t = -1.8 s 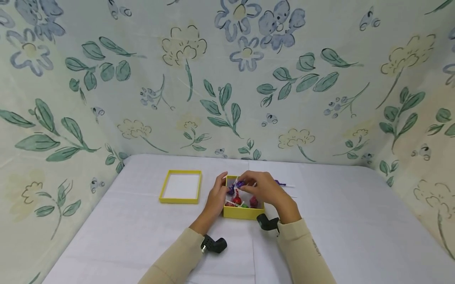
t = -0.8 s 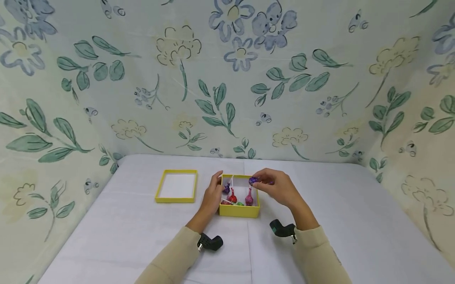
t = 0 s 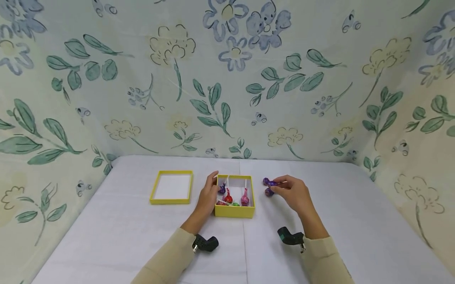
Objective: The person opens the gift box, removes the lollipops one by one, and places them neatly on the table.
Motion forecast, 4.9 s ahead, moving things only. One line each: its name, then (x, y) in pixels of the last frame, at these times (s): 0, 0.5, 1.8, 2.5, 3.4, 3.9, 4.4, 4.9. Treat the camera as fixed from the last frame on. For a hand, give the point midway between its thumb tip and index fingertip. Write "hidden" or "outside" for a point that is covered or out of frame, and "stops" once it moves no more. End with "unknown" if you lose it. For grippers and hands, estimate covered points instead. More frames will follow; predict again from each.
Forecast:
purple lollipop: (273, 184) hidden (269, 199) stops
right hand: (277, 186) (275, 197) (274, 198) (277, 197) (277, 193) (271, 188) (256, 179) (241, 174)

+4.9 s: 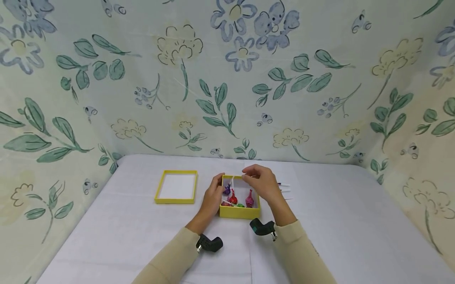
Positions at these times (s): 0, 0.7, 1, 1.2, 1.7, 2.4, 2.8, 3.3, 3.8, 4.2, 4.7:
purple lollipop: (227, 190) (227, 190) (227, 190) (227, 190) (227, 193) (228, 188) (229, 189) (230, 189) (230, 188) (230, 187) (237, 181)
right hand: (247, 175) (236, 178) (235, 180) (235, 181) (233, 187) (230, 186) (229, 192) (230, 192) (230, 190) (231, 188) (240, 181)

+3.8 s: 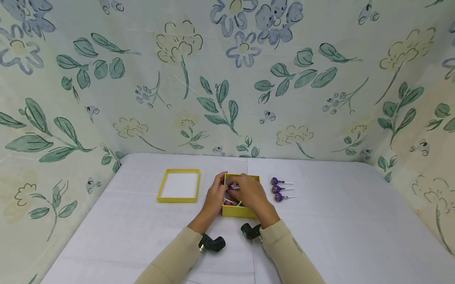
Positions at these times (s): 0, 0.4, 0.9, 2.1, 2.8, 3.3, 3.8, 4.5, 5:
purple lollipop: (232, 187) (232, 186) (239, 180) (255, 178) (271, 188) (276, 195) (279, 198) (281, 201) (280, 203)
right hand: (232, 189) (233, 187) (242, 180) (257, 179) (272, 189) (277, 197) (281, 199) (284, 203) (283, 206)

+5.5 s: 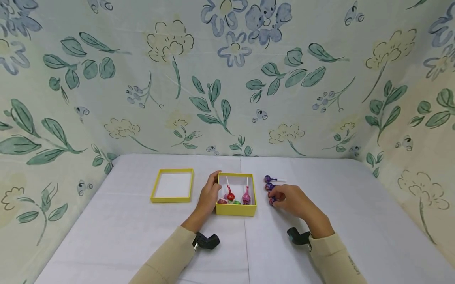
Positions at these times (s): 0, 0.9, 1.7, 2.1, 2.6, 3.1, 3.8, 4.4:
right hand: (276, 203) (273, 200) (263, 196) (251, 191) (240, 190) (234, 192) (233, 197) (233, 198)

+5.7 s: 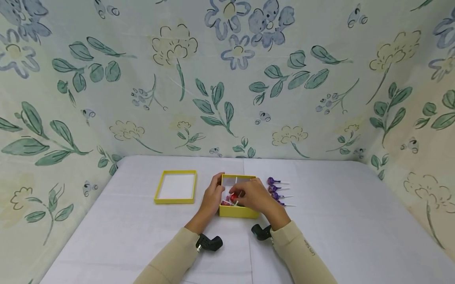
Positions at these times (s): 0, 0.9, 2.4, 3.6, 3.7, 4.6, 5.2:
red lollipop: (235, 196) (237, 189) (262, 183) (277, 204) (280, 208) (280, 213) (278, 212)
right hand: (235, 199) (238, 191) (264, 184) (284, 205) (285, 207) (286, 209) (289, 208)

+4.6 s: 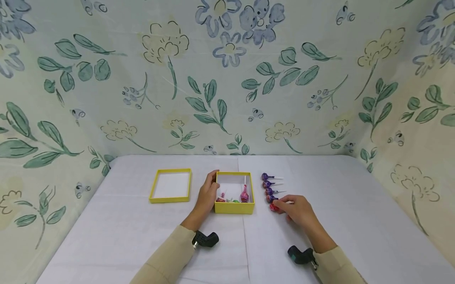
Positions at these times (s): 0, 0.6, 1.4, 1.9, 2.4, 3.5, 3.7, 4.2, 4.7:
right hand: (280, 204) (283, 203) (282, 192) (268, 183) (260, 181) (246, 192) (245, 194) (245, 198) (246, 200)

